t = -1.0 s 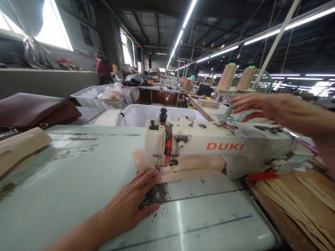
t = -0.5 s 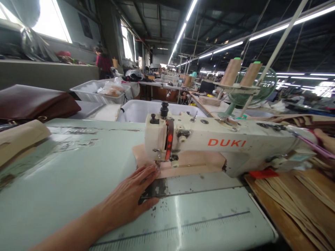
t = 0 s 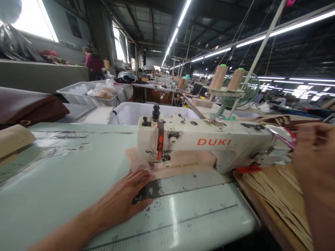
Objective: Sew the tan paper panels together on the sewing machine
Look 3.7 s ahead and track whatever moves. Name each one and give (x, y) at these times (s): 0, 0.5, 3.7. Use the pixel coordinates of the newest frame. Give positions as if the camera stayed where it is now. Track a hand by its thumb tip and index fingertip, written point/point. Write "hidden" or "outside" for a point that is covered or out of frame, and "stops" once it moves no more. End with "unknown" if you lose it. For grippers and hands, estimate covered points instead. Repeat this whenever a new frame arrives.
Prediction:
tan panel with zipper edge: (172, 163) (174, 162) (195, 226)
left hand: (149, 198)/(155, 178) (149, 197)/(158, 175) outside

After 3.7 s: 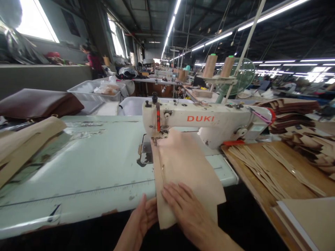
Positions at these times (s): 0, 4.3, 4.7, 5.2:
tan panel with zipper edge: (184, 174) (177, 154) (177, 160) (177, 156)
left hand: (147, 196)/(163, 200) (153, 165)/(160, 161) (151, 170)/(160, 165) (151, 172)/(162, 162)
right hand: (174, 214)/(162, 191) (160, 153)/(153, 151) (159, 147)/(160, 148) (160, 154)/(156, 152)

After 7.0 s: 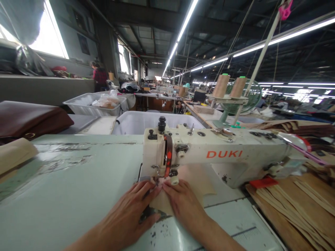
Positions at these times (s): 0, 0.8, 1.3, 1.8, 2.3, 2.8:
tan panel with zipper edge: (182, 184) (183, 185) (176, 219) (202, 224) (203, 214) (200, 211)
left hand: (156, 212)/(164, 188) (157, 214)/(165, 190) (153, 210)/(158, 196) (150, 221)/(159, 193) (149, 221)/(158, 191) (149, 216)/(157, 187)
right hand: (170, 194)/(160, 186) (170, 188)/(163, 183) (176, 189)/(174, 184) (158, 205)/(159, 187) (156, 205)/(159, 185) (158, 199)/(159, 182)

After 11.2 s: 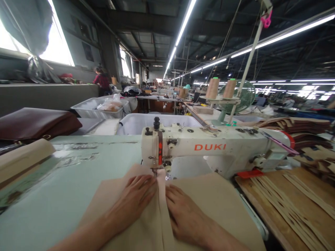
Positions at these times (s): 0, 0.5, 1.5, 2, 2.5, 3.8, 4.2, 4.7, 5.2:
tan panel with zipper edge: (209, 211) (209, 221) (211, 224) (205, 202) (202, 192) (216, 228) (211, 222) (206, 217) (211, 217)
tan panel with slot cutout: (126, 213) (119, 227) (126, 208) (122, 209) (124, 196) outside (117, 244) outside outside
left hand: (152, 190)/(158, 180) (150, 212)/(156, 190) (150, 222)/(156, 196) (151, 210)/(158, 188) (150, 204)/(158, 183) outside outside/(143, 235) outside outside
right hand: (165, 217)/(154, 203) (164, 216)/(157, 205) (174, 189)/(169, 186) (165, 192)/(156, 186) (166, 189)/(155, 181) outside outside outside outside

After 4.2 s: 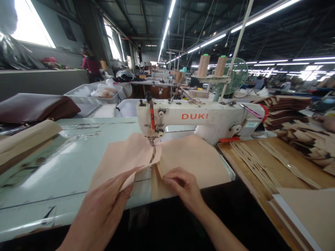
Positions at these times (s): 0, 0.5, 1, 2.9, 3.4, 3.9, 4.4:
tan panel with zipper edge: (191, 164) (188, 162) (192, 163) (192, 158) (187, 151) (184, 146) (186, 148)
tan panel with slot cutout: (125, 167) (115, 174) (124, 182) (128, 164) (127, 156) stops
left hand: (136, 184)/(142, 167) (136, 188)/(146, 174) (132, 216)/(155, 201) unknown
right hand: (165, 182)/(161, 183) (159, 193)/(153, 192) (161, 192)/(166, 200) (158, 176)/(151, 169) (157, 162)/(149, 159) (158, 148)/(155, 146) (156, 143)/(157, 144)

